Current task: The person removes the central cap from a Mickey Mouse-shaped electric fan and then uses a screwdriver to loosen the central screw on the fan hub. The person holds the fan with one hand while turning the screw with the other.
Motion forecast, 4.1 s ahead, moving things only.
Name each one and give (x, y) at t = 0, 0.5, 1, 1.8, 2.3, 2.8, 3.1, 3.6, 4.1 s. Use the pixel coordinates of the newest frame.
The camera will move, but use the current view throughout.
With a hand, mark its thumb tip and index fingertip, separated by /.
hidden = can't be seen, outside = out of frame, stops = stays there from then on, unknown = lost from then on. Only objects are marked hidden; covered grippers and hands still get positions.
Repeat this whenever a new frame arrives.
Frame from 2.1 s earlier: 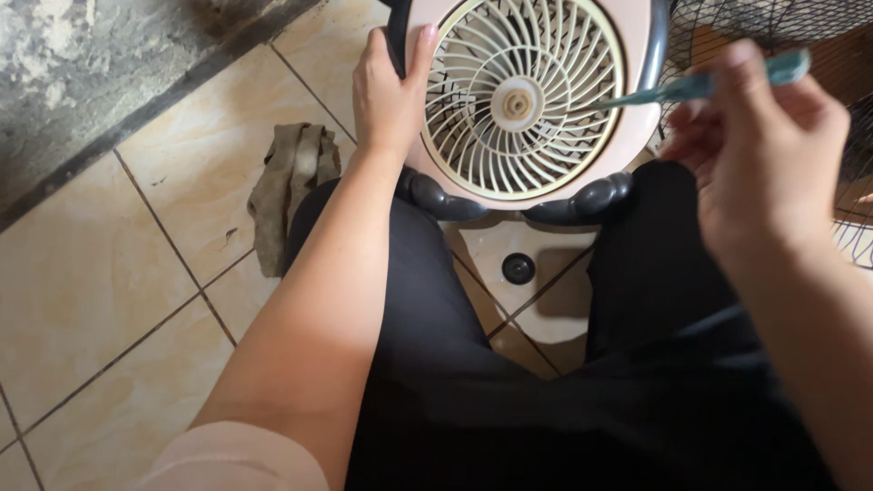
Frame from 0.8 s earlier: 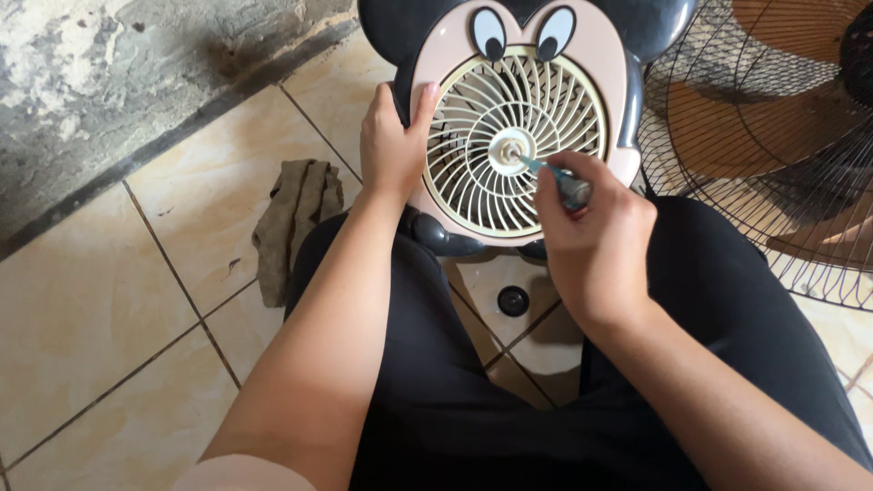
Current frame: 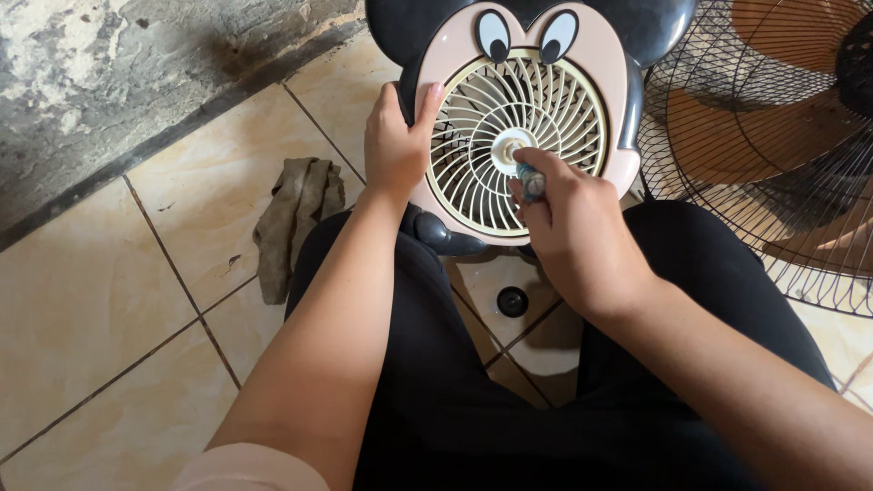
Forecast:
teal screwdriver: (528, 177) (536, 171) (565, 151) (591, 152) (557, 170) (544, 170) (537, 168) (552, 169) (533, 166)
right hand: (529, 197)/(523, 156) (522, 182)/(533, 155) (547, 142)/(553, 135) (593, 146)/(587, 143) (547, 175)/(555, 153) (542, 182)/(528, 156) (533, 178)/(521, 155) (543, 177)/(543, 154) (538, 181)/(539, 159)

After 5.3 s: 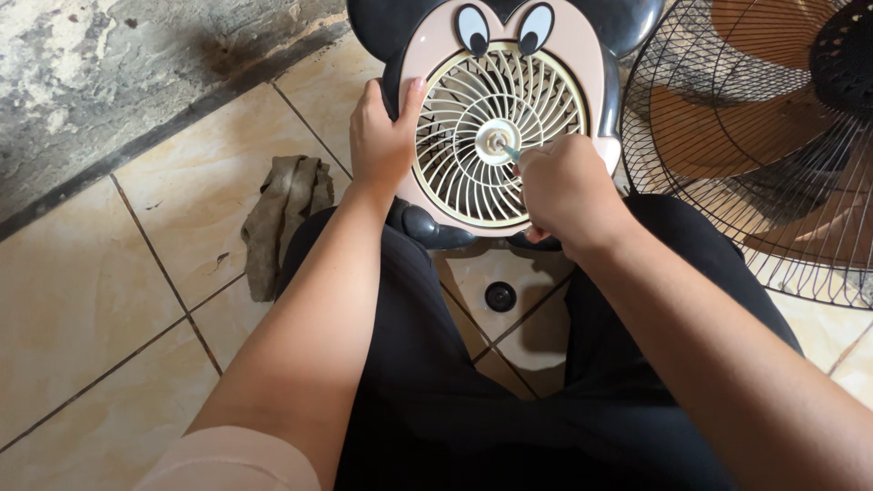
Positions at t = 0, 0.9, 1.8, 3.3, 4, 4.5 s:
teal screwdriver: (516, 155) (527, 173) (523, 169) (525, 140) (509, 124) (503, 125)
Mickey Mouse-shaped fan: (498, 139) (503, 143) (503, 139) (503, 120) stops
left hand: (420, 80)/(398, 102) (424, 82)/(402, 104) (423, 79)/(402, 97) (421, 56)/(403, 51) (420, 58)/(399, 77) (421, 59)/(401, 79)
right hand: (524, 159)/(518, 192) (528, 161)/(507, 176) (522, 156)/(525, 172) (542, 134)/(527, 138) (524, 111)/(509, 119) (532, 134)/(530, 131)

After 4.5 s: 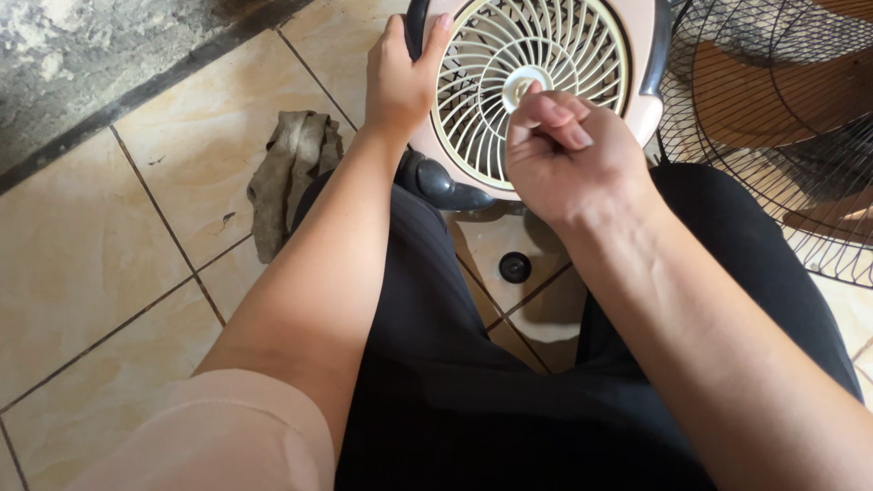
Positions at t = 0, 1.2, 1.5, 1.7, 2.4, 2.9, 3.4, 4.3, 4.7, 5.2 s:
teal screwdriver: (532, 91) (581, 92) (572, 87) (569, 90) (584, 85) (584, 77) (566, 86) (578, 101) (574, 87) (584, 92)
right hand: (562, 103)/(562, 97) (571, 91)/(573, 81) (562, 88)/(567, 75) (557, 94)/(560, 79) (557, 70)/(555, 90) (561, 74)/(560, 69) (555, 96)/(549, 79) (552, 89)/(562, 85) (557, 101)/(553, 77) (552, 94)/(550, 87)

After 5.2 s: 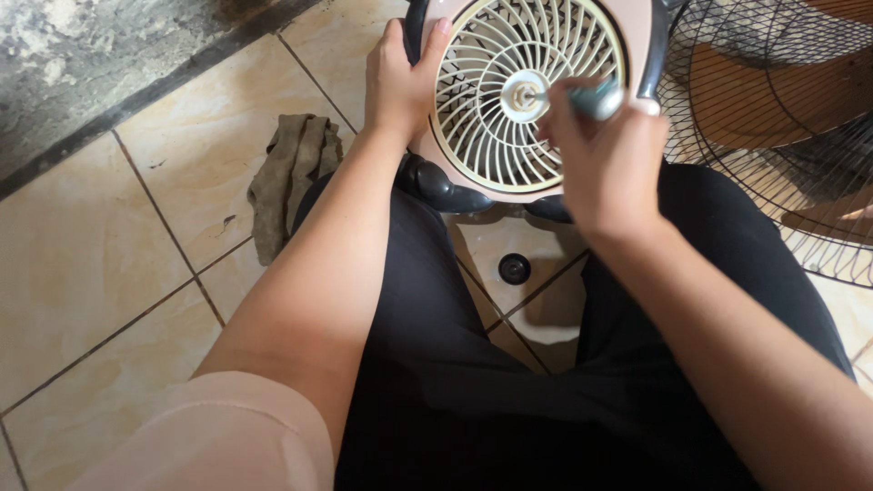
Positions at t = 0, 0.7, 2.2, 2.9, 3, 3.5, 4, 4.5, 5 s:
teal screwdriver: (578, 97) (575, 90) (571, 94) (569, 90) (568, 82) (558, 92) (555, 102) (553, 109) (565, 90)
right hand: (546, 99)/(544, 92) (543, 97)/(548, 88) (549, 95)/(571, 81) (554, 86)/(583, 72) (547, 80)/(576, 70) (548, 98)/(550, 83) (561, 116)/(543, 91) (534, 117)/(536, 89) (546, 99)/(566, 83)

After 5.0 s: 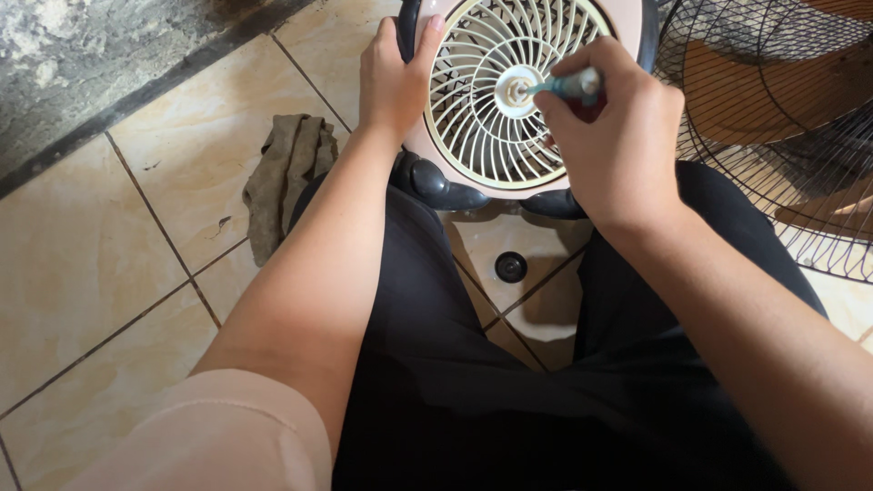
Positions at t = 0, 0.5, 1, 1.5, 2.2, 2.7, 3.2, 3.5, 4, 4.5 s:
teal screwdriver: (561, 86) (548, 100) (563, 91) (550, 111) (569, 105) (591, 119) (575, 106) (564, 98) (535, 100) (536, 106)
right hand: (541, 96)/(561, 79) (537, 109)/(534, 93) (545, 87)/(565, 77) (536, 122)/(543, 99) (556, 115)/(568, 88) (582, 124)/(591, 110) (559, 95)/(571, 101) (547, 87)/(564, 91) (525, 106)/(540, 95) (531, 117)/(530, 92)

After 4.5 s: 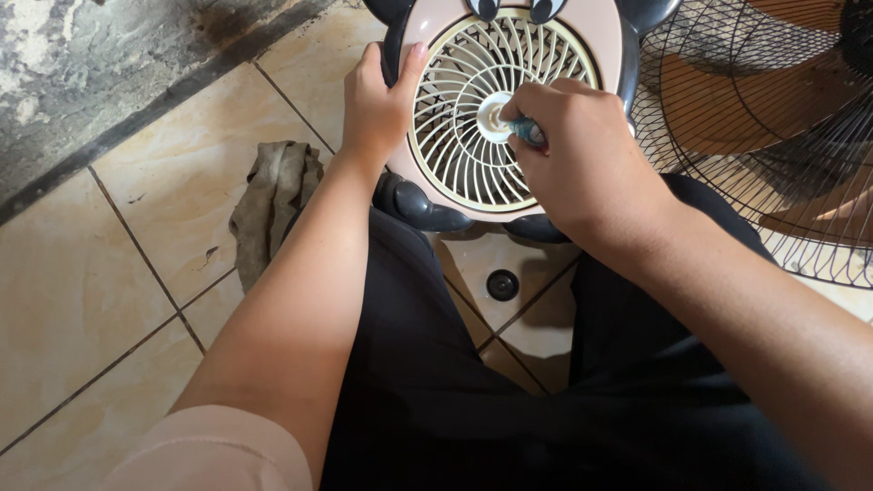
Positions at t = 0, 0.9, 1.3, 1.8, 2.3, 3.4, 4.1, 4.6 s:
teal screwdriver: (521, 128) (521, 134) (545, 125) (536, 143) (516, 135) (516, 131) (524, 124) (538, 116)
right hand: (517, 139)/(514, 114) (519, 146)/(500, 114) (526, 132)/(537, 116) (520, 154)/(518, 129) (498, 143)/(522, 120) (504, 141)/(527, 119) (513, 131)/(528, 115) (526, 121)/(542, 110)

